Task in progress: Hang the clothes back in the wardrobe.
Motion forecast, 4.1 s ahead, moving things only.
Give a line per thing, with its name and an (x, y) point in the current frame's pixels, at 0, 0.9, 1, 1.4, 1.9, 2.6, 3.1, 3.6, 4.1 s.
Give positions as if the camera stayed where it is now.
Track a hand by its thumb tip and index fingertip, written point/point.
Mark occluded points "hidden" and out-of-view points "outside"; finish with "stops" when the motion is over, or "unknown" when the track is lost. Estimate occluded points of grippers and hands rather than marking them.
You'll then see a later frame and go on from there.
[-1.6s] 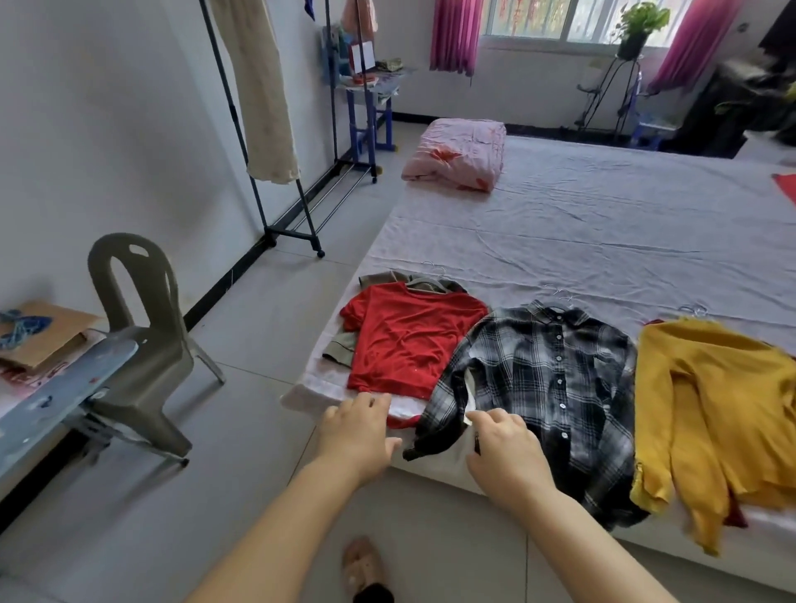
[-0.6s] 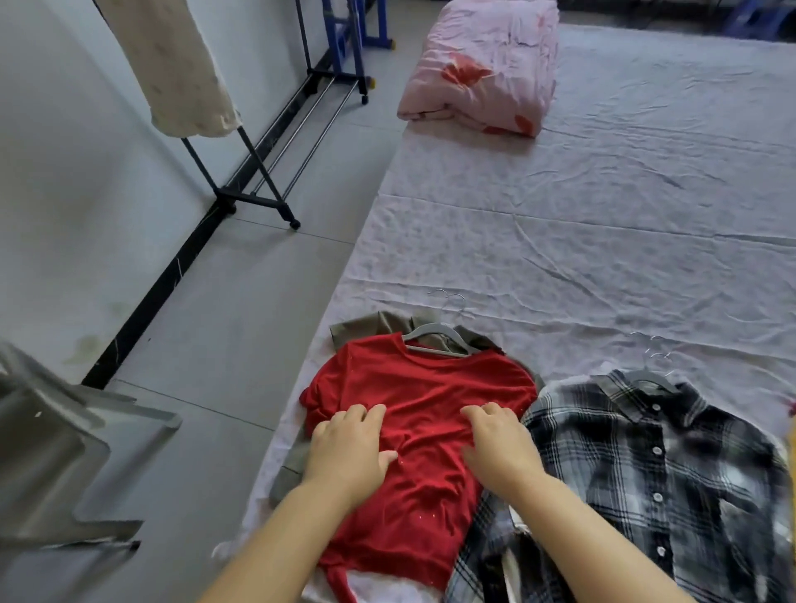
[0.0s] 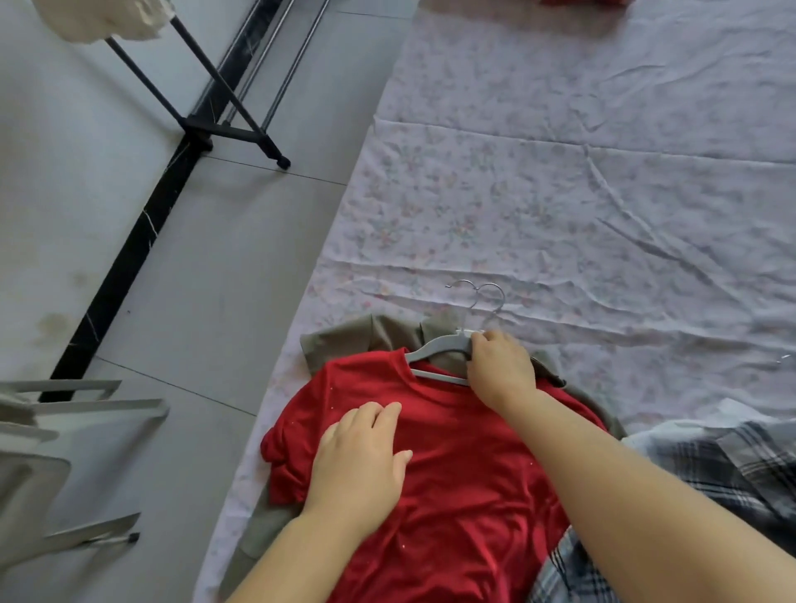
red short-sleeved top on hanger: (442, 485) outside outside hidden hidden hidden hidden hidden hidden
left hand: (414, 433)/(398, 380) outside outside unknown
right hand: (479, 353)/(477, 341) outside/(123, 580) unknown

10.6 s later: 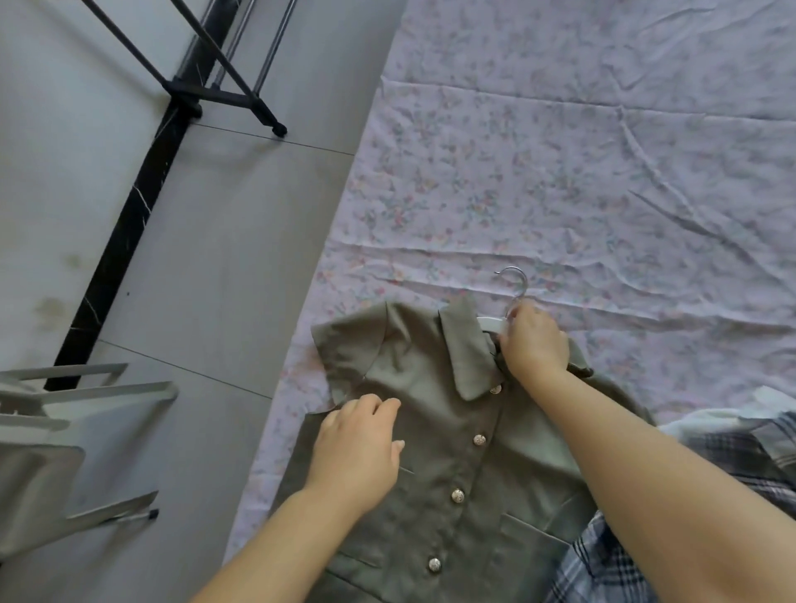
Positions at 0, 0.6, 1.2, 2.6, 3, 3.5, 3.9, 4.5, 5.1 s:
olive green button shirt on hanger: (460, 479) (457, 504) hidden hidden hidden hidden hidden hidden hidden
left hand: (404, 423)/(399, 382) (379, 451)/(368, 386) unknown
right hand: (509, 326)/(516, 318) (475, 367)/(502, 388) unknown

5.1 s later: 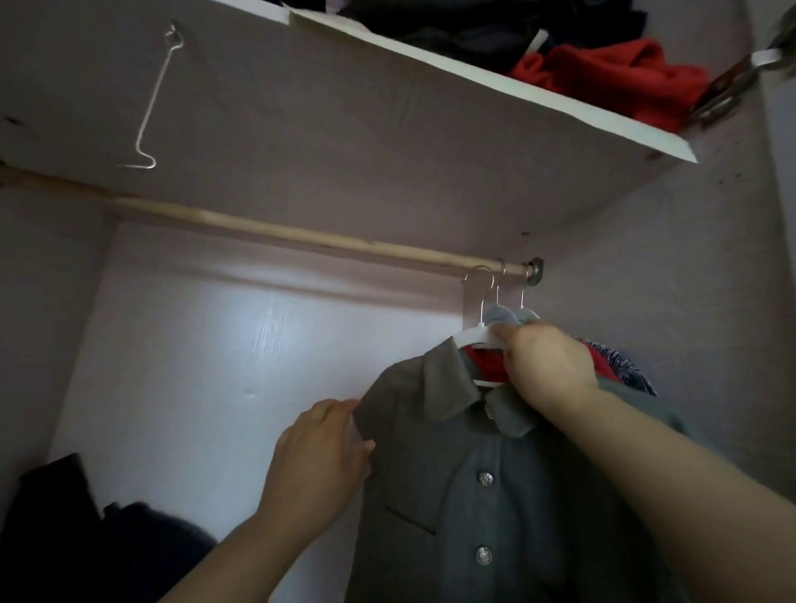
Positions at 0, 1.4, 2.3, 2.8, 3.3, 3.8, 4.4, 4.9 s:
olive green button shirt on hanger: (498, 497) (466, 531) stops
left hand: (377, 428)/(361, 383) (343, 465)/(330, 417) unknown
right hand: (518, 346)/(495, 328) (437, 401)/(434, 367) unknown

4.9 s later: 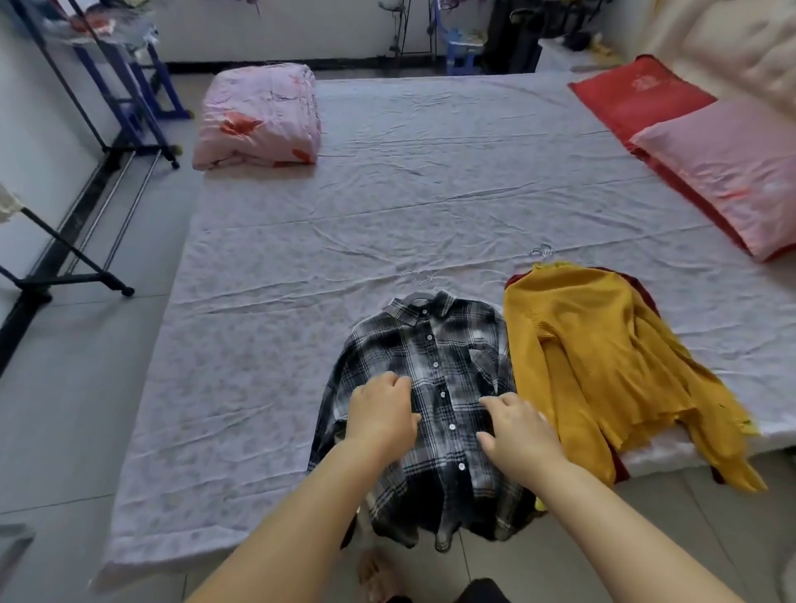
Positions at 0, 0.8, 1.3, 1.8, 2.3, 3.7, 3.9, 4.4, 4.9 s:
black and white plaid shirt on hanger: (435, 404) (435, 404) (440, 410) (442, 383) (417, 418) hidden hidden hidden hidden
left hand: (420, 404)/(408, 377) (415, 289)/(402, 280) (407, 305)/(397, 297) (405, 297)/(392, 287) (337, 357)/(306, 330) unknown
right hand: (474, 423)/(477, 391) (435, 296)/(435, 288) (419, 297)/(419, 292) (420, 285)/(423, 284) (355, 335)/(349, 316) unknown

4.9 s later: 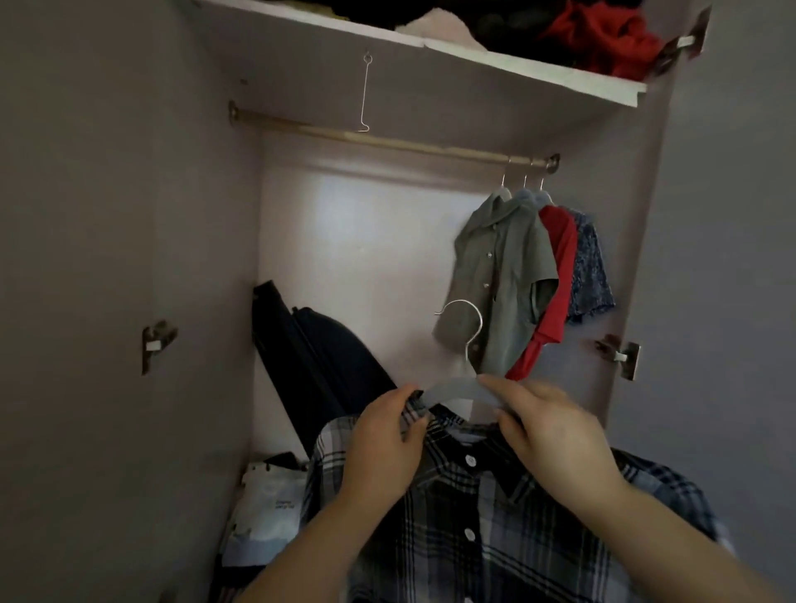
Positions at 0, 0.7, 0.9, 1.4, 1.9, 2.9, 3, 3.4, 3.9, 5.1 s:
black and white plaid shirt on hanger: (473, 535) (444, 280) (456, 258) (468, 249) (469, 255) (433, 326) (433, 326) hidden hidden hidden
left hand: (428, 410)/(423, 376) (424, 262)/(426, 238) (421, 243)/(419, 220) (425, 222)/(424, 200) (427, 239)/(427, 218) (353, 413)/(348, 388) (335, 459)/(329, 432) outside unknown
right hand: (495, 414)/(478, 377) (473, 231)/(468, 213) (483, 206)/(476, 193) (491, 185)/(490, 179) (493, 202)/(486, 195) (386, 428)/(381, 403) (375, 470)/(370, 440) outside unknown

